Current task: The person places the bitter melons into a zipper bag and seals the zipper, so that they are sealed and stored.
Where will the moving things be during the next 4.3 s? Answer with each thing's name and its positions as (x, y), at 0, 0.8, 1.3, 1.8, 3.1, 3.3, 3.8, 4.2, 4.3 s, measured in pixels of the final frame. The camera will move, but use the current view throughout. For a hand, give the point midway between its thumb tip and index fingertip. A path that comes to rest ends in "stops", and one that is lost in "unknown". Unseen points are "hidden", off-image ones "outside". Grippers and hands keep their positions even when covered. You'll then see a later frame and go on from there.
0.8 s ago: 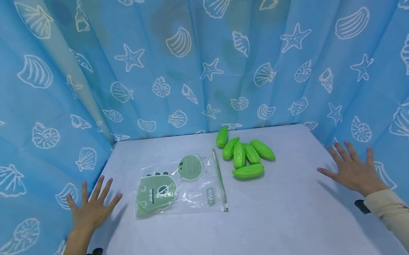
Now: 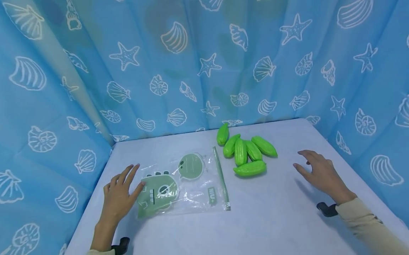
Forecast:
left hand: (147, 171) (186, 169) (203, 169) (213, 171) (218, 176) (219, 175) stops
right hand: (296, 158) (263, 171) (249, 181) (237, 181) (224, 178) (224, 180) stops

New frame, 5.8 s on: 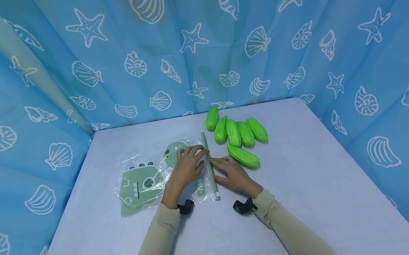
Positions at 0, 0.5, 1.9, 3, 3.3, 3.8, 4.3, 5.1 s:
clear zipper bag with green dinosaur print: (168, 175) (168, 175) (160, 176) stops
green bitter melon: (243, 157) (243, 157) (240, 153) (239, 151) (229, 148) (215, 150) (201, 150) (191, 153)
left hand: (210, 155) (206, 159) (194, 156) (195, 155) (196, 155) (197, 156) (194, 154) (198, 155)
right hand: (214, 166) (214, 169) (238, 152) (248, 155) (240, 151) (224, 152) (211, 151) (197, 151)

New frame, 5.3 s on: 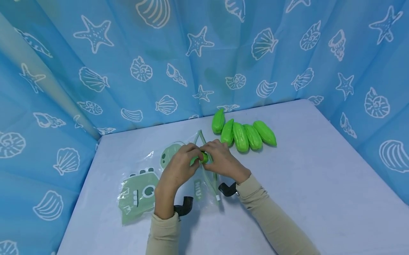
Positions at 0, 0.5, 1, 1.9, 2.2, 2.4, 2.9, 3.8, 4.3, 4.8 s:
green bitter melon: (198, 159) (194, 177) stops
green bitter melon: (265, 133) (265, 133) (265, 133) (265, 132) (267, 131) (269, 126) (261, 122) (230, 138) (215, 149) (209, 157)
right hand: (204, 156) (233, 138) (264, 129) (270, 135) (271, 134) (274, 130) (268, 127) (239, 140) (225, 150) (217, 157)

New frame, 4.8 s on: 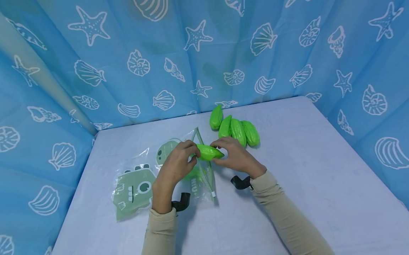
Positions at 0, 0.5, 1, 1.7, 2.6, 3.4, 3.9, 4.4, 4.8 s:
green bitter melon: (206, 152) (203, 154) (202, 158) (202, 162) stops
green bitter melon: (251, 133) (251, 133) (251, 133) (251, 133) (251, 131) (256, 129) (251, 122) (236, 131) (224, 142)
right hand: (214, 153) (209, 154) (204, 155) (218, 140) (253, 132) (260, 132) (258, 125) (244, 133) (234, 142)

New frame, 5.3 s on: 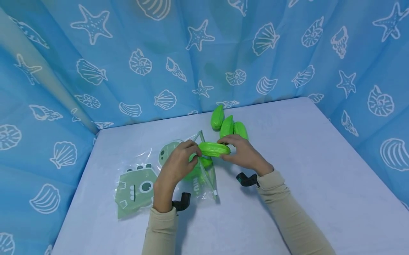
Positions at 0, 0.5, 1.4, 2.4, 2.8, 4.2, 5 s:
green bitter melon: (213, 149) (206, 150) (202, 150) stops
green bitter melon: (240, 131) (240, 131) (240, 131) (240, 131) (241, 132) (246, 127) (229, 142)
right hand: (221, 149) (213, 149) (204, 148) (234, 133) (242, 135) (253, 130) (240, 141)

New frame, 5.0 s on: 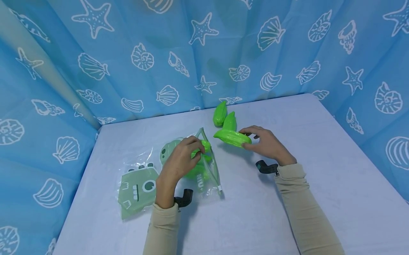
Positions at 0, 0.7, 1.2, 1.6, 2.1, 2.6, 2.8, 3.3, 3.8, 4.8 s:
green bitter melon: (233, 138) (225, 148) (218, 152) (214, 153) (211, 154) (210, 155) stops
right hand: (243, 138) (234, 146) (227, 149) (221, 151) (215, 153) (212, 154) (211, 153) (211, 152) (227, 130) (239, 130)

